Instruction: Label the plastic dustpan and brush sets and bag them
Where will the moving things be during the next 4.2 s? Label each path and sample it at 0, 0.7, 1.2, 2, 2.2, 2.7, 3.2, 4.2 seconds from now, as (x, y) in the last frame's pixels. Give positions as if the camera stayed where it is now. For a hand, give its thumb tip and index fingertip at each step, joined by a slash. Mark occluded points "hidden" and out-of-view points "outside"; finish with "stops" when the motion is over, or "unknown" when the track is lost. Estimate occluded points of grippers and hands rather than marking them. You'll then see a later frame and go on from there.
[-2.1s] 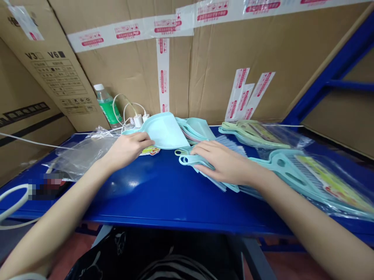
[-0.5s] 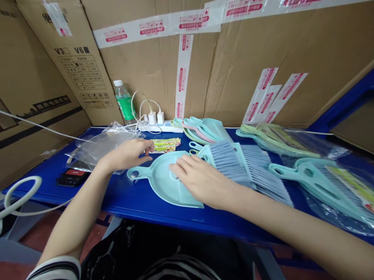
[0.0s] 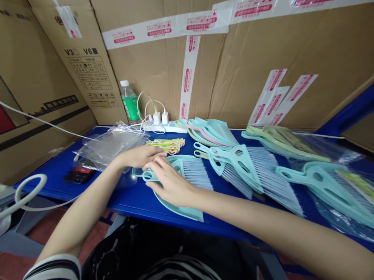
light blue plastic dustpan: (177, 189) (178, 193) (180, 193) (181, 199) stops
light blue hand brush: (183, 173) (182, 184) (177, 187) (178, 191) stops
left hand: (166, 159)/(158, 166) (172, 166)/(174, 164) (171, 173)/(176, 166) (171, 176)/(180, 168) (171, 176)/(180, 168) (170, 176)/(179, 168) (170, 176)/(180, 168) (168, 176)/(175, 171)
right hand: (147, 183)/(140, 173) (187, 187)/(179, 168) (187, 186)/(178, 170) (189, 181)/(181, 176) (190, 182)/(181, 176) (191, 181)/(181, 175) (192, 181)/(180, 173) (189, 186)/(180, 172)

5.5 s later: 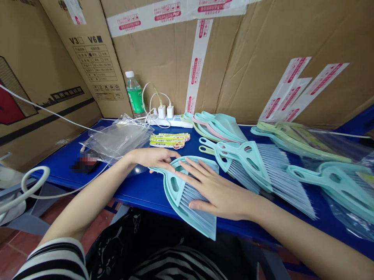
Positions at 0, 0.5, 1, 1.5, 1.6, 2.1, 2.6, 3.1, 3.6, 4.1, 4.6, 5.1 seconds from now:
right hand: (185, 207)/(172, 174) (202, 163)/(197, 167) (195, 163)/(197, 169) (198, 163)/(198, 173) (197, 163)/(198, 173) (201, 161)/(201, 168) (212, 159)/(202, 161) (210, 160)/(203, 161) (207, 163)/(202, 164) stops

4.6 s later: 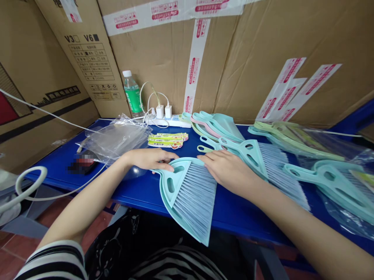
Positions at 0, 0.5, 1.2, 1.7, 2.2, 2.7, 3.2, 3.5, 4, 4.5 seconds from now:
right hand: (208, 163)/(199, 163) (207, 163)/(199, 163) (210, 163)/(190, 157) (209, 163)/(189, 157) (206, 163)/(192, 161) (209, 166)/(195, 169) (209, 168)/(196, 173) stops

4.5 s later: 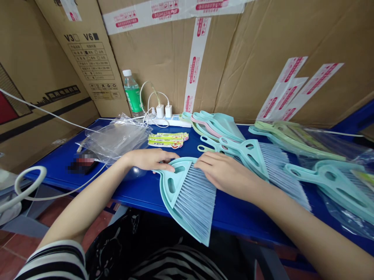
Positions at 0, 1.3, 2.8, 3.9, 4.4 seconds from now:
light blue plastic dustpan: (187, 197) (187, 197) (186, 201) (185, 188) (185, 187)
light blue hand brush: (185, 187) (184, 188) (183, 191) (185, 180) (184, 180)
left hand: (176, 173)/(179, 169) (176, 172)/(179, 168) (176, 174)/(184, 169) (167, 145)/(164, 140) (162, 142)/(153, 138)
right hand: (206, 167)/(198, 174) (206, 168)/(194, 172) (199, 167)/(191, 165) (209, 164)/(197, 162) (208, 164)/(196, 161)

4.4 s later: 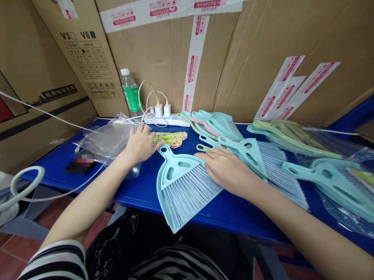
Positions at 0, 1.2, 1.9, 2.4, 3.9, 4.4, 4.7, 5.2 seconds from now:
yellow-green paper label: hidden (166, 137) (166, 137) (167, 137) (188, 171) (193, 178) (199, 164) (189, 192)
left hand: (160, 142)/(152, 137) (154, 144)/(154, 145) (155, 145)/(156, 143) (156, 147)/(157, 142) (193, 189)/(199, 201) (194, 198)/(198, 215) (183, 169)/(189, 181) (184, 163)/(181, 177)
right hand: (207, 163)/(195, 161) (210, 159)/(193, 156) (210, 159)/(192, 160) (214, 158)/(194, 161) (197, 164)/(184, 159) (197, 164)/(186, 155) (206, 165)/(188, 148) (192, 175)/(186, 168)

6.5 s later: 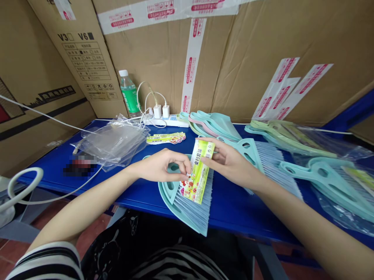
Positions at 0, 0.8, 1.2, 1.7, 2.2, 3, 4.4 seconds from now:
light blue plastic dustpan: (184, 193) (184, 193) (184, 193) (184, 193) (184, 193) (185, 192) (183, 182)
light blue hand brush: (182, 185) (182, 185) (182, 185) (182, 185) (182, 185) (182, 184) (182, 176)
yellow-green paper label: (198, 171) (197, 186) (198, 187) (198, 187) (197, 188) (194, 187) (193, 180)
left hand: (189, 181)/(190, 178) (188, 191)/(190, 190) (187, 191)/(189, 194) (187, 191)/(188, 194) (187, 186)/(188, 190) (178, 159)/(171, 161) (173, 155)/(167, 155)
right hand: (200, 159)/(191, 141) (204, 166)/(196, 164) (204, 167)/(196, 166) (202, 165)/(195, 162) (201, 167)/(194, 164) (199, 168)/(193, 162) (194, 169)/(188, 159)

